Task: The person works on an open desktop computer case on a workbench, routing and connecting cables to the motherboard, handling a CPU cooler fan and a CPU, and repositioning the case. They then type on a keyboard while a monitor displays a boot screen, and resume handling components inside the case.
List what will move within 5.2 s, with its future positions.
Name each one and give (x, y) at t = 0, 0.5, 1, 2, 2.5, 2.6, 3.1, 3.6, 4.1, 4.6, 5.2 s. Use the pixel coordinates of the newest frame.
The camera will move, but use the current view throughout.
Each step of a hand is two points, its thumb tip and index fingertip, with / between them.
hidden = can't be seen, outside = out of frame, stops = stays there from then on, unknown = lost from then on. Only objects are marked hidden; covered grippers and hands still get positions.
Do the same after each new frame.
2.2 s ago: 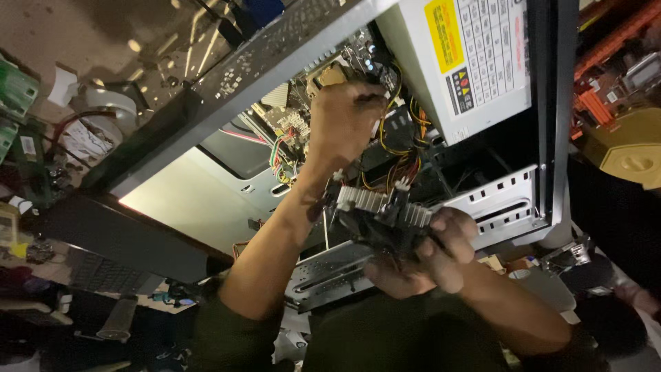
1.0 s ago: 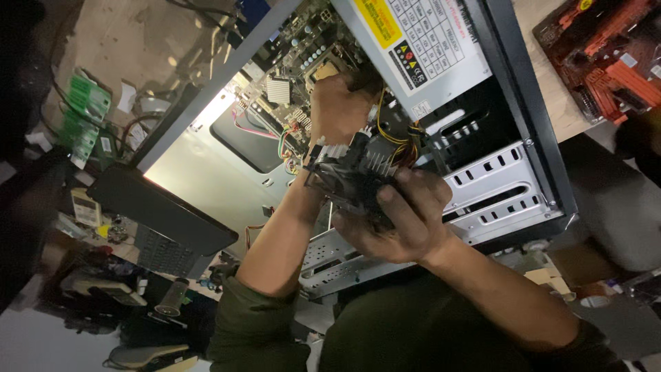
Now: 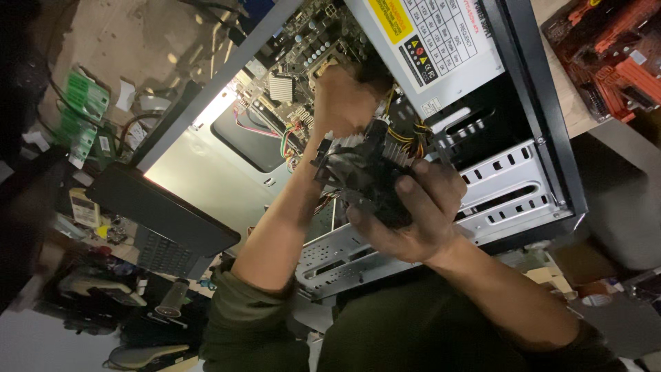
black CPU cooler fan with heatsink: (368, 172) (378, 165) (377, 162) (382, 159) (382, 159) (382, 158) (383, 158) (387, 158) (468, 140) (561, 17) outside
left hand: (381, 82)/(376, 76) (381, 100)/(385, 94) (384, 88)/(379, 91) (379, 90)/(375, 95) (378, 89)/(377, 96) (379, 92)/(370, 100) (385, 103)/(378, 102) (388, 93)/(381, 102) (360, 84)/(366, 91) (355, 67)/(371, 53) (395, 34)/(396, 22)
right hand: (357, 203)/(349, 212) (370, 198)/(364, 203) (371, 195)/(367, 198) (371, 194)/(382, 191) (370, 199)/(381, 196) (368, 199)/(379, 194) (366, 197)/(384, 192) (367, 201)/(389, 189) (445, 181)/(481, 164) (503, 78)/(514, 44) (527, 26)/(528, 5)

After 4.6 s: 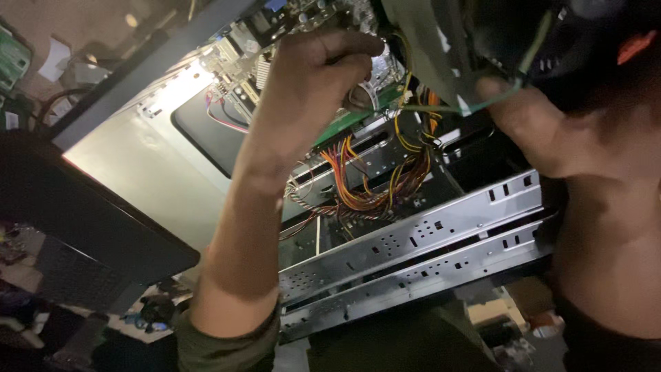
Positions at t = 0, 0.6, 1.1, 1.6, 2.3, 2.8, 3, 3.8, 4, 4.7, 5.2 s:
black CPU cooler fan with heatsink: (573, 43) outside outside (547, 31) (551, 30) (541, 31) (545, 27) outside outside (531, 9) (542, 4)
yellow and black CPU power cable: (406, 88) (406, 88) (406, 88) (406, 88) (406, 88) (406, 88) (406, 88) (407, 37) (377, 19) (362, 39) (372, 7)
left hand: (361, 65)/(379, 53) (397, 44)/(398, 32) (388, 66)/(406, 55) (376, 64)/(388, 64) (388, 59)/(387, 63) (393, 52)/(394, 52) (386, 51)/(389, 48) (383, 17)/outside outside (322, 26)/(319, 4) outside
right hand: (507, 101)/(525, 65) (533, 51)/(538, 30) (548, 43)/(552, 22) (486, 110)/(540, 34) (488, 102)/(553, 18) (486, 115)/(593, 7) (490, 107)/outside (491, 89)/outside (488, 91)/outside (482, 93)/outside (481, 98)/outside

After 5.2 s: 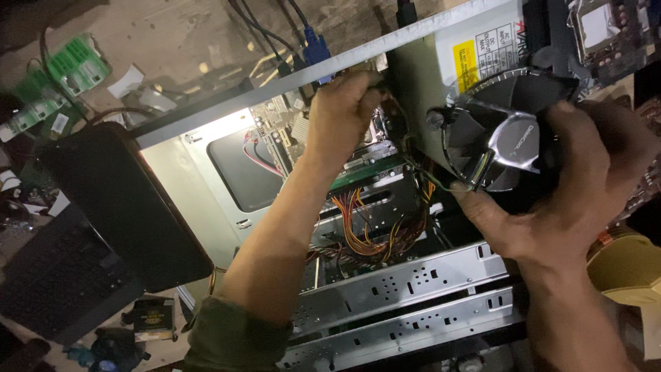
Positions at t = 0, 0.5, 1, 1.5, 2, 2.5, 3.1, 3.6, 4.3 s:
black CPU cooler fan with heatsink: (511, 132) (510, 132) (512, 128) (512, 129) (513, 128) (519, 125) (515, 124) (493, 110) (486, 128)
left hand: (379, 94)/(379, 76) (373, 90)/(370, 82) (373, 102)/(382, 95) (381, 93)/(376, 87) (381, 92)/(377, 80) (382, 87)/(377, 77) (376, 91)/(385, 74) (368, 96)/(372, 84) outside
right hand: (469, 186)/(561, 117) (468, 186)/(561, 114) (467, 185)/(559, 109) (466, 187)/(559, 113) (465, 190)/(557, 113) (465, 187)/(559, 115) (462, 184)/(557, 115) (454, 170)/(544, 92) (537, 208)/(639, 154)

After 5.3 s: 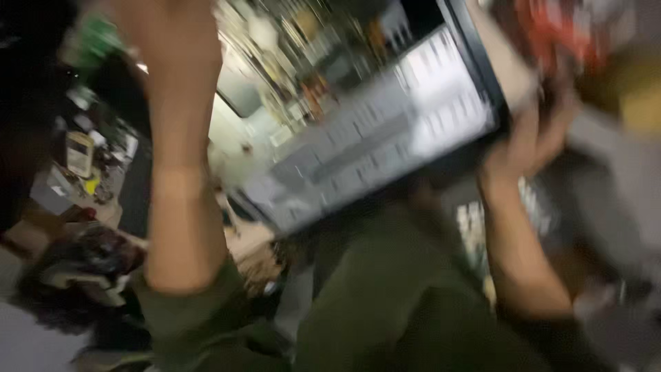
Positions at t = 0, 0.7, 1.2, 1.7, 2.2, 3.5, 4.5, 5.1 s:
open desktop computer case: (346, 88) (268, 92) (267, 93) (308, 66) (313, 54) (330, 84) (293, 94) (301, 100)
right hand: (523, 105)/(545, 78) (385, 141)/(411, 95) (352, 170)/(367, 123) (364, 160)/(368, 122) (364, 148)/(360, 140) (377, 169)/(370, 164) (307, 177)/(339, 152) (323, 177)/(333, 157)

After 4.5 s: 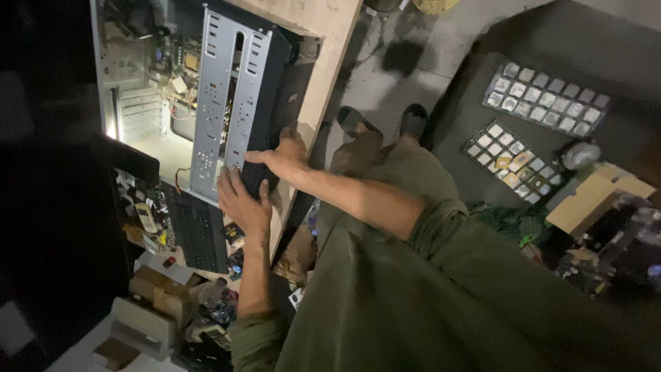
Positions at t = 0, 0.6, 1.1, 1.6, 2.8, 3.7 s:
open desktop computer case: (201, 98) (203, 99) (201, 104) (204, 109) (186, 94) (201, 108)
left hand: (266, 180)/(232, 167) (219, 168)/(198, 153) (112, 17)/(128, 24) (144, 28)/(155, 37) (237, 193)/(215, 178) (263, 184)/(220, 169)
right hand: (249, 156)/(285, 132) (255, 149)/(275, 135) (261, 170)/(295, 141) (266, 165)/(290, 155) (424, 193)/(419, 186) (439, 173)/(436, 171)

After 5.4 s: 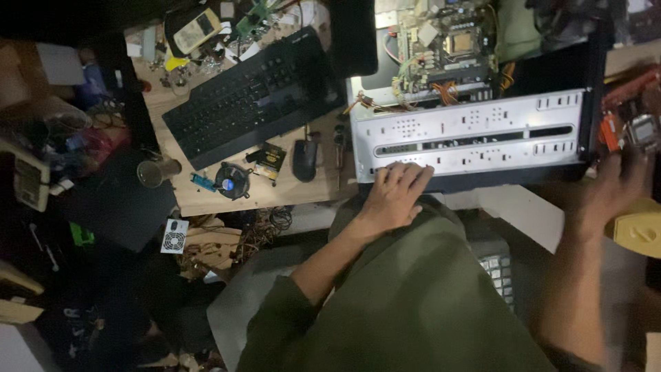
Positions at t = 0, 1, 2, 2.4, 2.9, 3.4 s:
open desktop computer case: (475, 88) (460, 114) (472, 107) (477, 102) stops
left hand: (421, 209)/(430, 169) (419, 226)/(426, 191) (419, 219)/(431, 189) (423, 213)/(433, 182) stops
right hand: (609, 158)/(607, 144) (592, 149)/(591, 143) (592, 151)/(586, 151) (595, 151)/(580, 152) stops

